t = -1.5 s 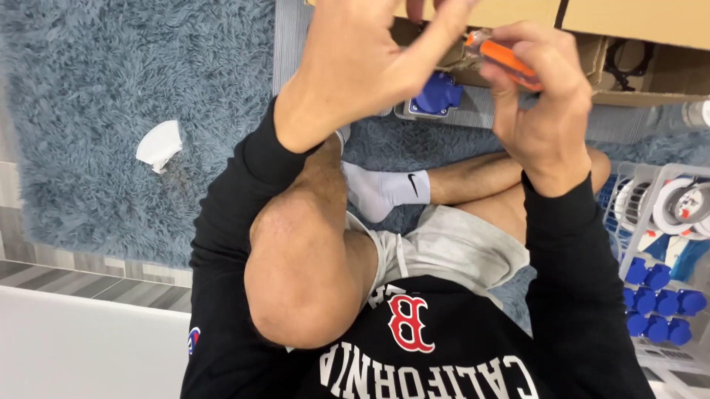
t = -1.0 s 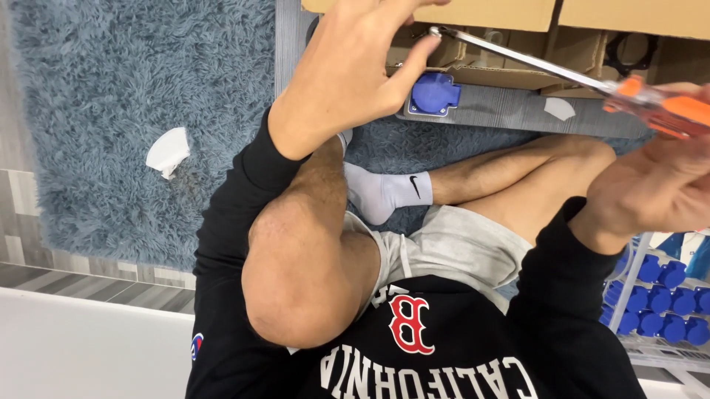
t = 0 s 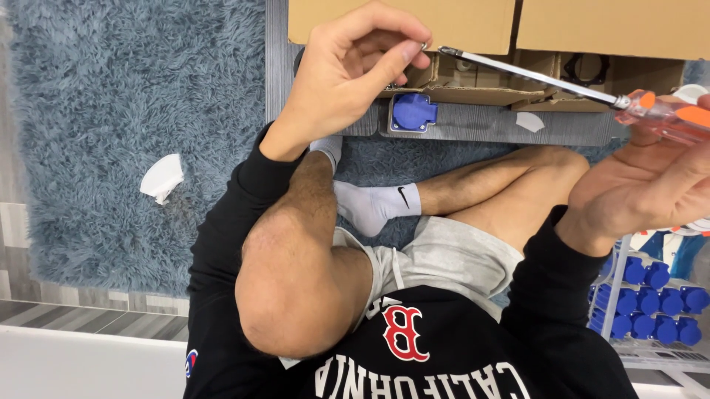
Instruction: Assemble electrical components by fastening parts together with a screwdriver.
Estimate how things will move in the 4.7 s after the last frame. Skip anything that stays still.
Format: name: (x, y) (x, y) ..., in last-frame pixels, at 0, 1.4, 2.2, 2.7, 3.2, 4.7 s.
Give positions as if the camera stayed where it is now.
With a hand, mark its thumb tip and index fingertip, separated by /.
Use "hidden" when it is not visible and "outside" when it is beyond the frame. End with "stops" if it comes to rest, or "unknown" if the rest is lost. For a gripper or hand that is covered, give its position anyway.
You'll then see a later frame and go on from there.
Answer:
orange-handled screwdriver: (619, 103) (532, 108) (402, 67) (403, 63) (420, 62) (424, 67)
white socket box with blue lid: (412, 113) (412, 113) (418, 120) (428, 119) stops
left hand: (416, 51)/(423, 41) (466, 127)/(486, 55) (412, 76)/(416, 24) (421, 73)/(399, 30) (430, 76)/(420, 42) (412, 49)/(443, 30)
right hand: outside/(709, 106) (565, 107)/(662, 66) (402, 115)/(421, 103) (421, 133)/(430, 116) stops

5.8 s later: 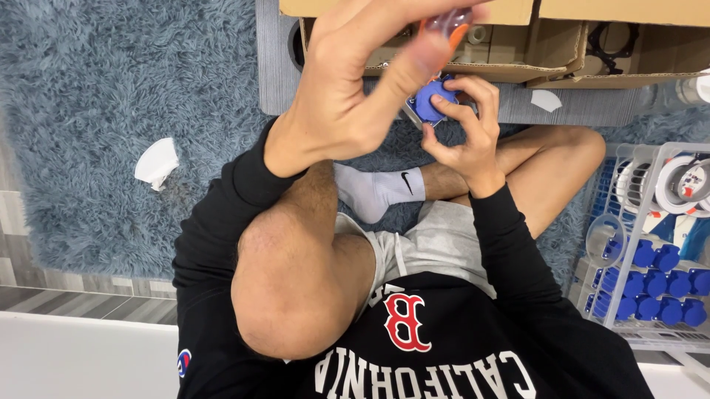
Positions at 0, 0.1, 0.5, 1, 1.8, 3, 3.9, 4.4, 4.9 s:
orange-handled screwdriver: (444, 35) (440, 43) (443, 41) (441, 48) (446, 60) (452, 64) (454, 63) (460, 124) (409, 164)
left hand: (435, 41)/(477, 5) (466, 64)/(478, 6) (455, 51)/(485, 7) (455, 67)/(482, 14) (429, 44)/(492, 15) (418, 51)/(489, 13) (447, 80)/(449, 9) (430, 152)/(427, 91) (370, 171)/(377, 163)
right hand: (427, 117)/(437, 103) (428, 119)/(437, 102) (427, 117)/(437, 103) (429, 119)/(439, 105) (427, 118)/(436, 102) (428, 118)/(437, 103) (427, 120)/(438, 105) (426, 119)/(437, 102) (427, 134)/(470, 89)

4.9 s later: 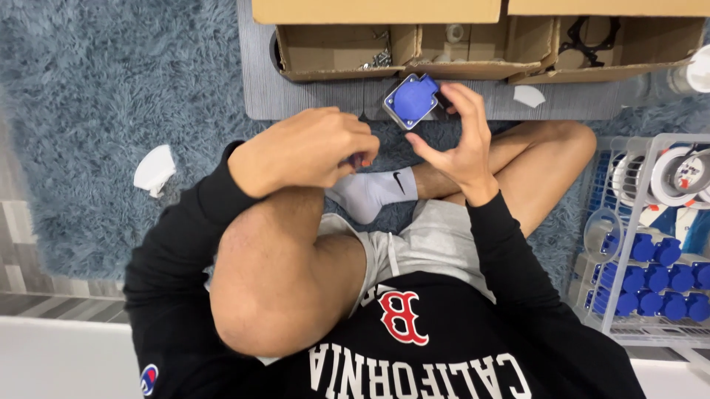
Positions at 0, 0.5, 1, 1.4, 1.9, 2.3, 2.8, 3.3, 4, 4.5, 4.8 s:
orange-handled screwdriver: (355, 162) (412, 126) stops
white socket box with blue lid: (412, 102) (415, 105) (448, 113) (524, 130) (503, 100) (508, 101) (503, 107) (506, 102) (497, 96) (504, 101) (501, 102)
left hand: (350, 170)/(356, 163) (368, 141)/(359, 139) (403, 121)/(386, 128) (520, 43)/(515, 82) (488, 100)/(501, 68) (482, 148)/(498, 48) (486, 115)/(504, 67) (491, 136)/(512, 50) (478, 149)/(506, 52) (480, 95)/(502, 63) (484, 123)/(507, 54)
right hand: (407, 133)/(446, 86) (400, 127)/(439, 82) (434, 135)/(481, 86) (501, 159)/(591, 103) (506, 176)/(562, 62) (514, 141)/(553, 75) (504, 164)/(565, 72) (523, 135)/(554, 78) (537, 127)/(543, 59) (495, 133)/(563, 78) (493, 139)/(560, 76)

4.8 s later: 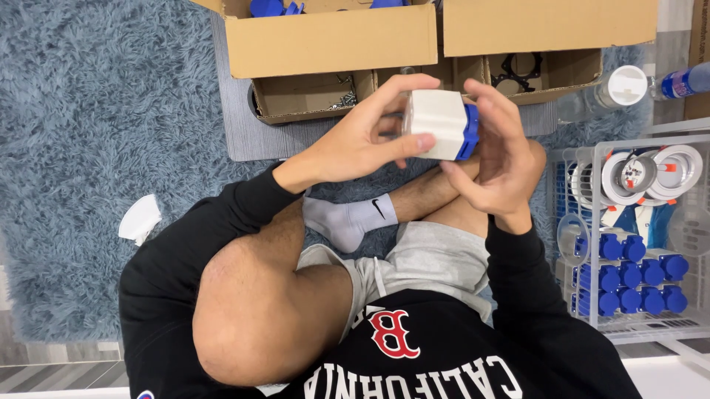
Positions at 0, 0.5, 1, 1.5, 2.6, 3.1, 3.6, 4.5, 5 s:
white socket box with blue lid: (442, 125) (443, 129) (443, 130) (442, 130) (473, 151) (709, 250) (657, 246) hidden hidden
left hand: (429, 143)/(440, 87) (430, 166)/(442, 91) (426, 130)/(438, 98) (426, 165)/(437, 93) (409, 181)/(417, 137) (408, 203)/(419, 182) (398, 218)/(408, 200) unknown
right hand: (444, 156)/(482, 100) (453, 148)/(470, 95) (438, 153)/(468, 108) (462, 145)/(463, 97) (472, 177)/(487, 152) (692, 236)/outside (646, 242)/(659, 237) (651, 106)/(657, 96) (485, 68)/(505, 82)

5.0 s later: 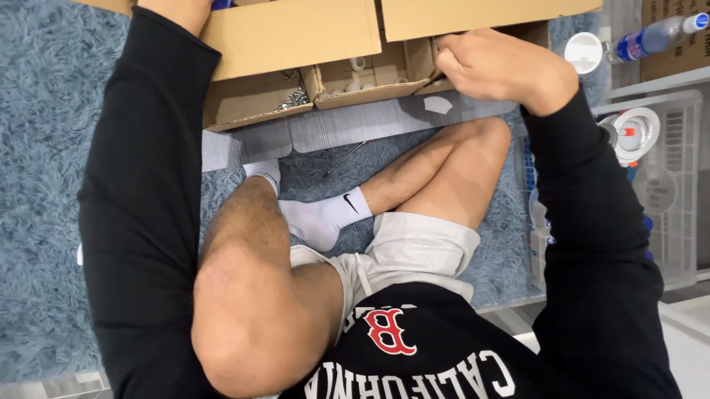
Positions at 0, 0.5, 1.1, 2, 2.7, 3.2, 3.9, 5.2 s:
blue socket cover with black core: hidden hidden (376, 165) (358, 137) (341, 135) (341, 135) (351, 129) (350, 134)
black rubber gasket: hidden hidden hidden (458, 70) (380, 129) (366, 135) (355, 127) (351, 131)
right hand: (443, 56)/(465, 69) (438, 57)/(467, 69) (437, 52)/(467, 75) (477, 69)/(476, 63) (409, 126)/(411, 123) (390, 132)/(393, 123) (371, 141)/(371, 138) (361, 137)/(362, 134)

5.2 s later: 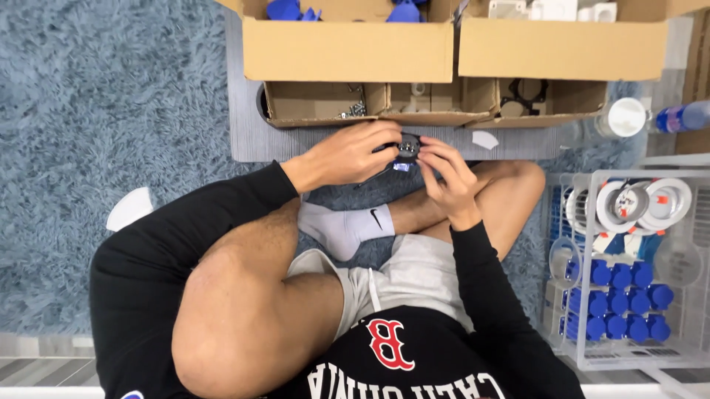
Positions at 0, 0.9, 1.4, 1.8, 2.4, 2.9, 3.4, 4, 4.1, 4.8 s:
blue socket cover with black core: (406, 151) (407, 152) (407, 151) (406, 151) (412, 159) (418, 156) (422, 157) (418, 156) (420, 161) (433, 137)
black rubber gasket: (407, 149) (408, 151) (409, 150) (408, 152) (414, 158) (420, 156) (425, 156) (422, 155) (424, 161) (437, 136)
left hand: (392, 154)/(394, 153) (387, 161)/(391, 160) (399, 176)/(386, 159) (403, 179)/(401, 144) (408, 180)/(415, 140) (411, 180)/(417, 134) (414, 184)/(419, 127) (414, 187)/(412, 126) (415, 189)/(419, 131) (423, 176)/(426, 95)
right hand: (416, 156)/(418, 153) (417, 163)/(414, 162) (418, 165)/(414, 163) (417, 167)/(415, 163) (440, 148)/(438, 142) (442, 149)/(443, 146) (418, 178)/(421, 174) (435, 168)/(433, 167) (482, 135)/(478, 135) outside

